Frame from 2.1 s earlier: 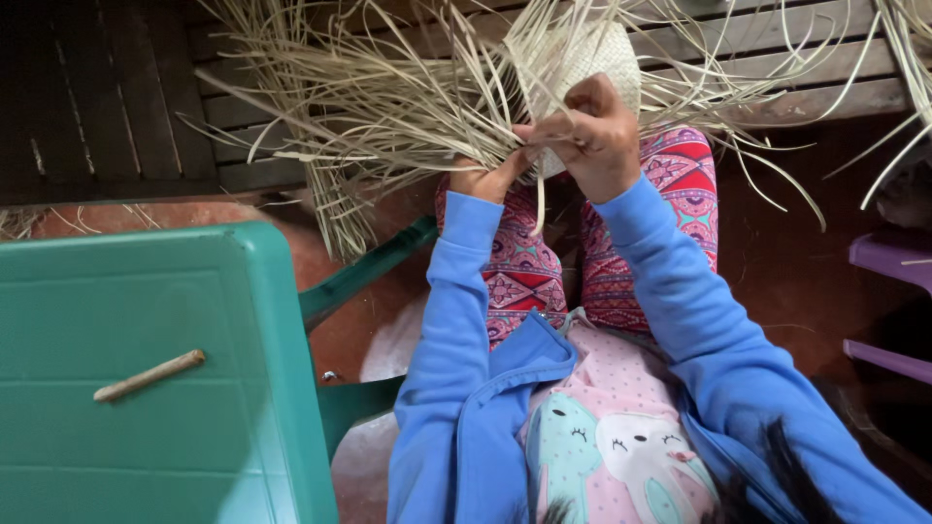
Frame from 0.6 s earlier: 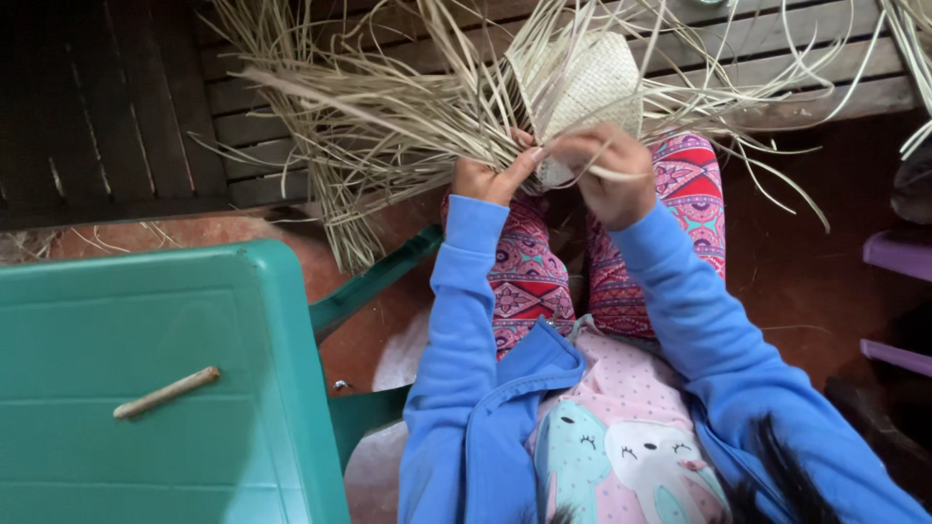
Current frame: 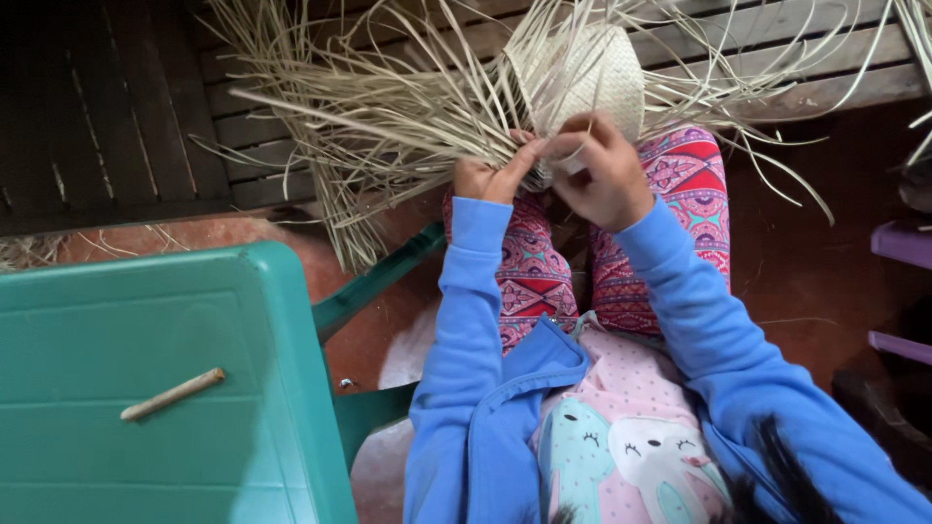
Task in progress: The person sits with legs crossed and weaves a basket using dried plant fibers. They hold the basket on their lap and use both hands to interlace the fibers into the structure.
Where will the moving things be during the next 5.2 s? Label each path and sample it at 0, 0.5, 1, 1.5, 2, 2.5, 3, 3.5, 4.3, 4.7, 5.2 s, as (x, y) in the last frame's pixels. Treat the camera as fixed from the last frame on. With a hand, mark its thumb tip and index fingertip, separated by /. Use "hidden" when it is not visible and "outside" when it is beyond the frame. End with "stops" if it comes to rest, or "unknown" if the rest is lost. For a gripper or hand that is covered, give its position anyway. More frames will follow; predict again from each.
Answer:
partly woven straw basket: (574, 96) (569, 94) (567, 102) (557, 105) (559, 97) stops
left hand: (548, 143)/(533, 142) (542, 141)/(514, 131) (538, 135)/(530, 126) (539, 141)/(532, 128) (535, 127)/(518, 131) (536, 121)/(522, 120) (539, 128)/(530, 116) (545, 123)/(529, 120) (527, 115)/(517, 106) (532, 112)/(519, 110) (536, 124)/(524, 110)
right hand: (547, 160)/(546, 146) (566, 115)/(565, 109) (543, 167)/(527, 173) (521, 126)/(559, 114) (550, 107)/(560, 106) (536, 124)/(552, 115) (545, 120)/(544, 116) (550, 119)/(560, 120) (547, 118)/(554, 103) (537, 124)/(553, 116) (552, 114)/(548, 116)

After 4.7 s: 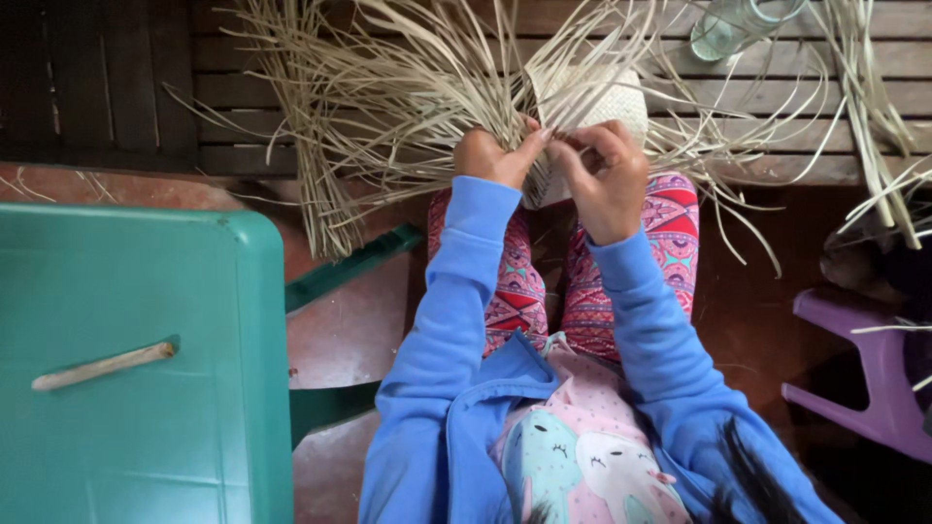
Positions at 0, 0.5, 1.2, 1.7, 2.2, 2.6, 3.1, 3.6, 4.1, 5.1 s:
left hand: (547, 130)/(533, 126) (550, 142)/(539, 126) (553, 135)/(535, 129) (547, 125)/(535, 120) (552, 139)/(544, 126) (547, 133)/(539, 123) (548, 134)/(538, 128) (542, 124)/(535, 126) (541, 108)/(515, 130) (546, 121)/(539, 125)
right hand: (554, 142)/(570, 137) (570, 136)/(567, 136) (539, 152)/(568, 139) (575, 115)/(593, 120) (555, 124)/(578, 120) (567, 135)/(564, 128) (571, 138)/(570, 131) (588, 100)/(582, 98) (551, 127)/(571, 126) (681, 74)/(715, 4)

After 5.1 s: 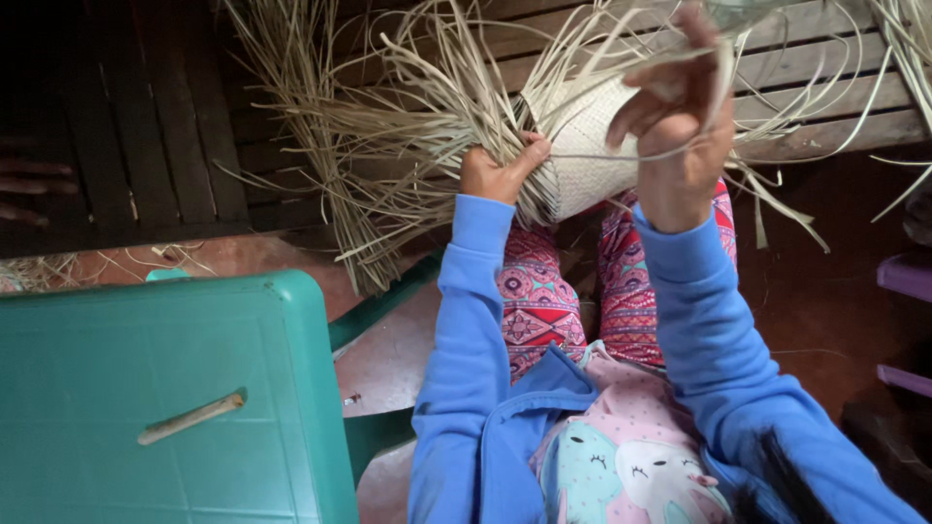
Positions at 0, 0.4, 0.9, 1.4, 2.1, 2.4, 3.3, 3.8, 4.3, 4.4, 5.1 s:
left hand: (546, 145)/(540, 149) (551, 145)/(540, 143) (552, 148)/(542, 138) (548, 146)/(541, 138) (549, 143)/(538, 141) (556, 123)/(524, 145) (527, 123)/(507, 146) (546, 133)/(529, 121) (540, 122)/(522, 135) (539, 123)/(512, 157) (531, 119)/(502, 140)
right hand: (658, 93)/(686, 16) (560, 135)/(573, 137) (558, 133)/(570, 114) (547, 172)/(548, 184) (598, 97)/(632, 96) (566, 162)/(562, 118) (543, 145)/(559, 143) (527, 104)/(539, 101) (555, 114)/(568, 108) (558, 108)/(571, 108) (559, 114)/(553, 112)

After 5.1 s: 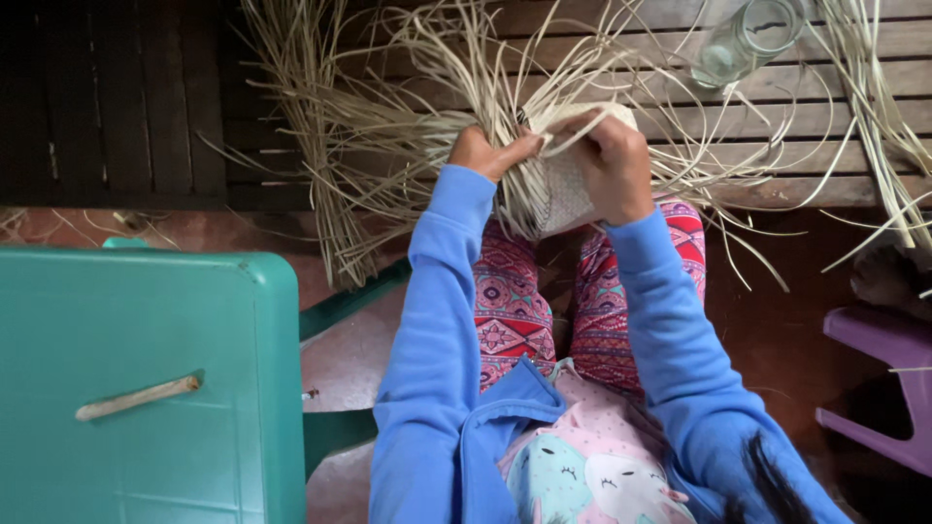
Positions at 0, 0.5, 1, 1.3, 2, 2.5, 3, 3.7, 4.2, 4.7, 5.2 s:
left hand: (531, 134)/(499, 151) (543, 137)/(501, 156) (542, 128)/(504, 141) (534, 117)/(508, 144) (539, 133)/(514, 129) (540, 126)/(514, 142) (534, 124)/(510, 150) (537, 128)/(521, 118) (539, 124)/(515, 126) (534, 118)/(512, 122) (536, 123)/(506, 135)
right hand: (559, 133)/(554, 130) (553, 137)/(554, 125) (560, 118)/(566, 114) (546, 115)/(565, 123) (535, 110)/(540, 92) (552, 145)/(558, 113) (555, 101)/(567, 123) (547, 122)/(566, 91) (547, 100)/(559, 96) (527, 126)/(555, 116) (542, 113)/(571, 114)

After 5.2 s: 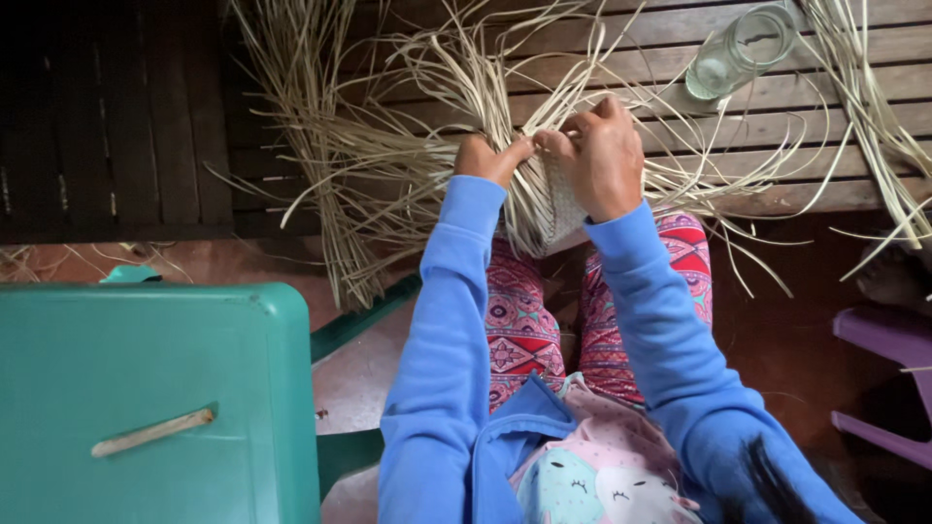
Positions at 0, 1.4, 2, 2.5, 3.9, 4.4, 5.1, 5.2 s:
left hand: (534, 145)/(505, 156) (536, 137)/(490, 150) (538, 139)/(487, 150) (538, 139)/(507, 161) (540, 137)/(492, 134) (538, 139)/(497, 140) (532, 136)/(480, 142) (532, 137)/(490, 145)
right hand: (540, 135)/(568, 136) (545, 160)/(538, 153) (595, 66)/(615, 41) (546, 133)/(559, 133) (533, 256)/(578, 174) (530, 260)/(569, 171) (534, 153)/(578, 144) (533, 153)/(575, 141)

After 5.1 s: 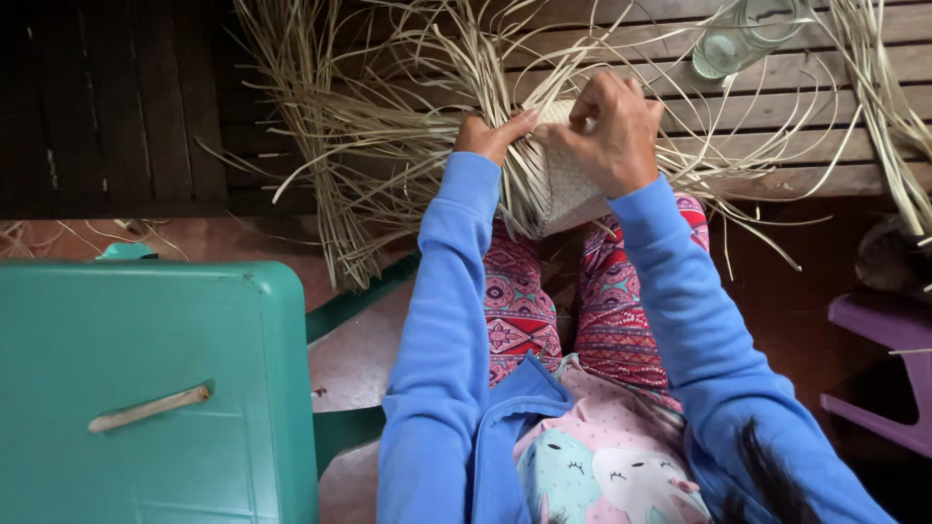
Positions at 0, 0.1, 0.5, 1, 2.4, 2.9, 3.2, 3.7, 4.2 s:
partly woven straw basket: (571, 166) (570, 168) (574, 163) (565, 168) (571, 167) (568, 170) (577, 170) (574, 177) (589, 210)
single dried fiber strand: hidden hidden hidden hidden hidden hidden hidden (405, 224) (414, 316)
left hand: (535, 112)/(480, 119) (534, 114)/(491, 122) (534, 113)/(484, 109) (535, 119)/(517, 120) (540, 108)/(482, 116) (532, 124)/(503, 134) (525, 112)/(468, 122) (403, 239)/(394, 219) (500, 296)/(441, 271)
right hand: (537, 131)/(582, 121) (535, 130)/(579, 117) (540, 254)/(567, 136) (540, 172)/(582, 128) (543, 218)/(581, 131) (534, 115)/(577, 109) (547, 230)/(581, 131) (534, 206)/(577, 142) (586, 171)/(589, 159)

